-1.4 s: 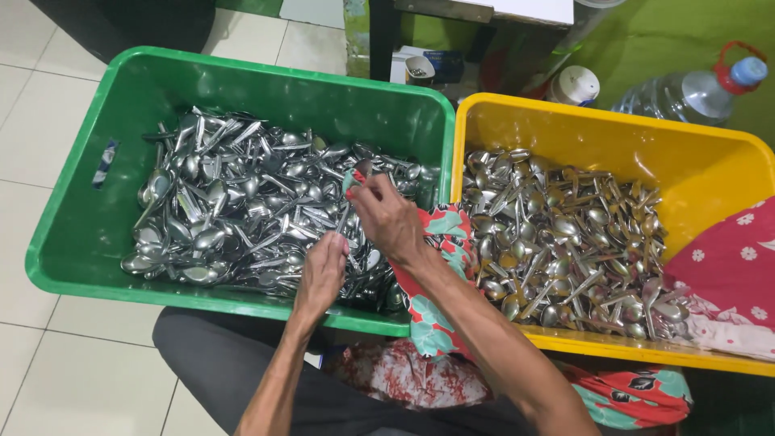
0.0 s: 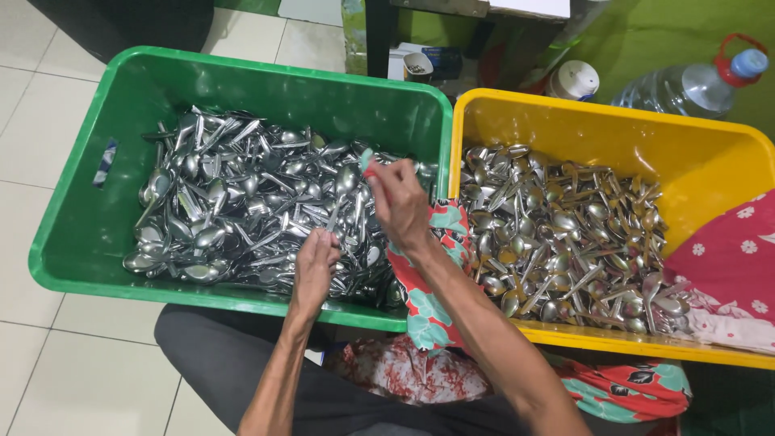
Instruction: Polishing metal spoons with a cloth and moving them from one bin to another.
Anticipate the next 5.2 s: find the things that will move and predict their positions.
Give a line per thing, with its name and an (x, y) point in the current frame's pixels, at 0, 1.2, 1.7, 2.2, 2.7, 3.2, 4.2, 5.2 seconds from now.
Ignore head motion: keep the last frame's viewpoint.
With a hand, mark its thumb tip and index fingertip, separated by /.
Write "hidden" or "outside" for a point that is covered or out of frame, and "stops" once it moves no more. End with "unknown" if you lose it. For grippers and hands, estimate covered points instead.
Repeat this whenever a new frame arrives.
red and teal floral cloth: (434, 274) (438, 273) (424, 279) (417, 277) (433, 283) (419, 281) (431, 289) (438, 297)
metal spoon: (338, 206) (340, 221) (320, 210) (346, 204) (345, 217) (349, 183) (379, 223) (375, 220)
left hand: (325, 236)/(339, 244) (330, 236)/(343, 254) (320, 234)/(337, 238) (348, 229)/(366, 236) (342, 231)/(358, 237) (337, 228)/(353, 244) (369, 236)/(367, 262) (393, 246)/(389, 262)
right hand: (372, 176)/(366, 169) (352, 202)/(343, 197) (368, 200)/(366, 204) (390, 188)/(387, 181) (349, 206)/(346, 204) (385, 195)/(378, 196) (367, 216)/(371, 205) (373, 220)/(388, 228)

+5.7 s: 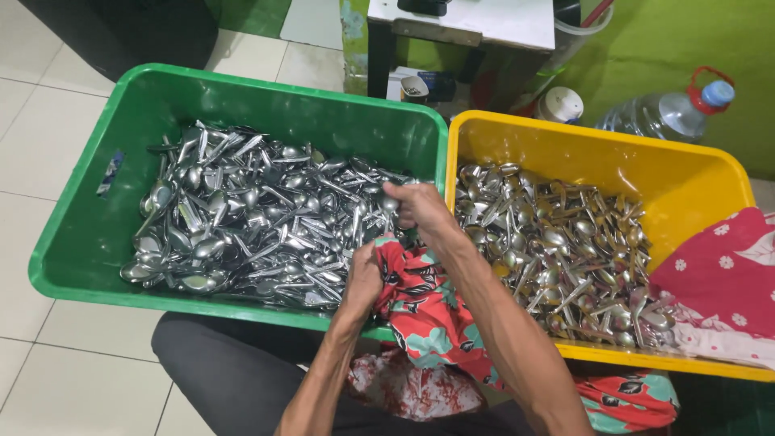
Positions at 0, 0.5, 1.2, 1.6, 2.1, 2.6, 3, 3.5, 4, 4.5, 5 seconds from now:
red and teal floral cloth: (429, 309) (418, 299) (408, 277) (400, 266) (411, 285) (399, 292) (403, 304) (417, 279) (426, 284) (419, 286) (411, 281)
metal spoon: (392, 212) (400, 177) (400, 257) (399, 282) (393, 281) (344, 220) (354, 222) (347, 226) (354, 219) (341, 231) (356, 235)
left hand: (391, 247)/(399, 275) (365, 258)/(377, 265) (376, 259)/(379, 254) (369, 246)/(376, 247) (333, 224)/(363, 252) (340, 247)/(338, 287) (346, 253)/(346, 278) (340, 245)/(358, 247) (340, 252)/(356, 267) (329, 255)/(344, 262) (346, 265)/(350, 257)
right hand: (383, 184)/(397, 204) (437, 173)/(411, 189) (399, 252)/(393, 248) (410, 283)/(404, 281) (435, 268)/(425, 261) (360, 298)/(357, 231) (394, 258)/(396, 255) (429, 213)/(417, 195) (356, 236)/(354, 225) (375, 212)/(380, 203) (380, 204)/(375, 198)

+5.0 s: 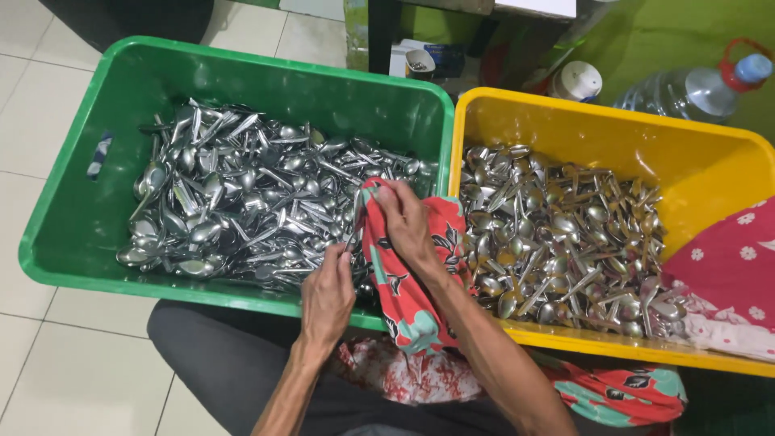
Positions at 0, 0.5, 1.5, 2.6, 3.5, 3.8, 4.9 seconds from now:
red and teal floral cloth: (414, 272) (421, 282) (410, 284) (418, 295) (569, 252) (644, 332) (651, 336)
metal spoon: (356, 225) (357, 273) (351, 222) hidden hidden hidden hidden
left hand: (346, 257)/(350, 248) (340, 206)/(359, 195) (337, 195)/(358, 204) (425, 166)/(416, 136) (449, 333)/(479, 256) (467, 412)/(444, 402) (528, 285)/(559, 288)
right hand: (381, 192)/(376, 185) (339, 236)/(352, 242) (349, 224)/(350, 212) (362, 244)/(364, 216) unknown

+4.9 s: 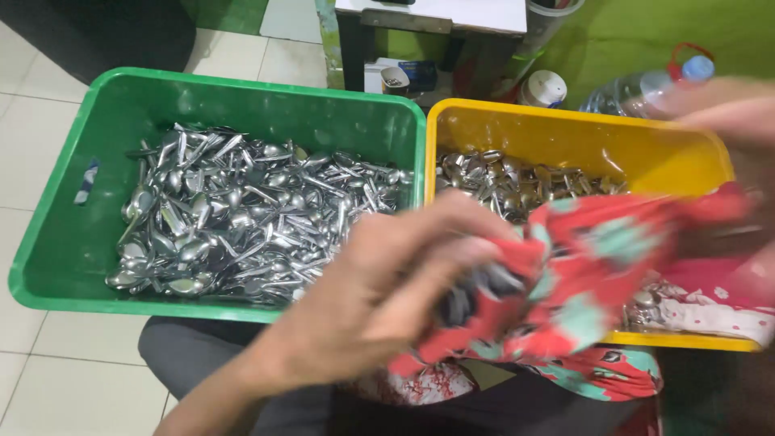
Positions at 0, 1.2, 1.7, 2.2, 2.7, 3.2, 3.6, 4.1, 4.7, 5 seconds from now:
red and teal floral cloth: (563, 279) (433, 245) (447, 245) (530, 281) (436, 246) (435, 267) (439, 271) (438, 274) (441, 272) (445, 273)
metal spoon: hidden hidden hidden hidden hidden hidden hidden (262, 182) (273, 198) (238, 200)
left hand: (467, 249)/(493, 248) (374, 169)/(397, 191) (461, 218)/(469, 224) (464, 347)/(490, 272) (445, 323)/(426, 327) (285, 202)/(281, 199) (297, 192)/(287, 185) (266, 183)/(267, 192) (263, 197)/(273, 212) (233, 198)/(236, 205)
right hand: (613, 377)/(568, 178) (626, 215)/(591, 195) (504, 182)/(543, 116) (549, 213)/(549, 173) (421, 128)/(405, 138) (388, 156)/(381, 158) (376, 160)/(367, 164) (365, 171)/(361, 164) (337, 194)/(331, 179) (355, 191)/(355, 194)

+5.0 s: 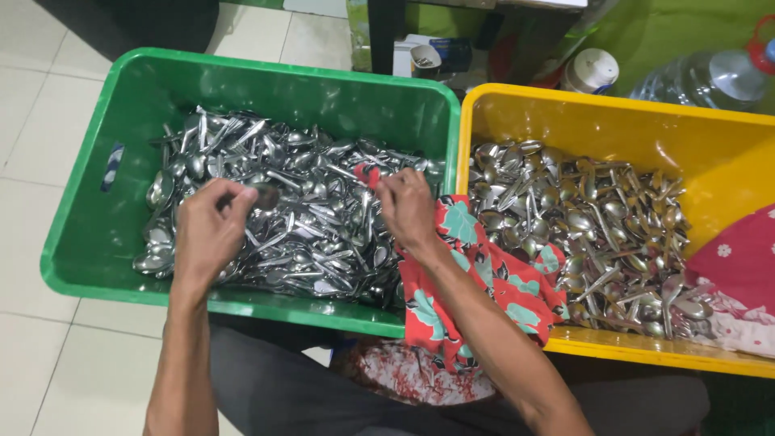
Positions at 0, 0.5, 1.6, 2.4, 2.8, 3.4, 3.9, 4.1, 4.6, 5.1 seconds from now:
metal spoon: (258, 197) (320, 189) (319, 187) (352, 155) (337, 161) (281, 151) (343, 210) (356, 215) (341, 211) (354, 213)
left hand: (253, 195)/(255, 203) (309, 180)/(313, 191) (290, 159)/(300, 170) (365, 199)/(365, 210) (351, 178)/(364, 191) (290, 167)/(315, 170) (342, 222)/(359, 233) (346, 233)/(363, 247) (332, 232)/(348, 237) (347, 234)/(361, 241)
right hand: (379, 188)/(379, 190) (359, 197)/(348, 194) (352, 212)/(359, 224) (379, 188)/(369, 190) (367, 196)/(364, 198) (370, 197)/(365, 193) (347, 200)/(339, 190) (364, 183)/(355, 173) (376, 182)/(369, 178) (365, 185)/(366, 186)

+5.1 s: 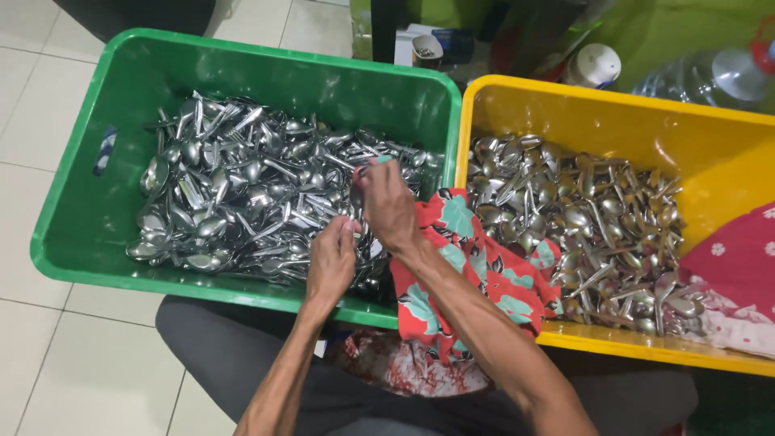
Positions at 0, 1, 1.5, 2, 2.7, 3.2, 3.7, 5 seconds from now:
metal spoon: (355, 206) (353, 197) (370, 216) (343, 197) (366, 197) (341, 202) (339, 207) (358, 206)
left hand: (348, 227)/(362, 234) (347, 220)/(365, 221) (358, 233)/(368, 241) (340, 215)/(357, 220) (363, 218)/(379, 226) (339, 179)/(335, 185) (321, 178)/(341, 193) (351, 216)/(366, 224)
right hand: (367, 177)/(368, 179) (374, 182)/(374, 180) (391, 168)/(384, 168) (388, 176)/(386, 168) (389, 165)/(385, 166) (353, 204)/(356, 217) (348, 224)/(354, 238) (358, 191)/(359, 190)

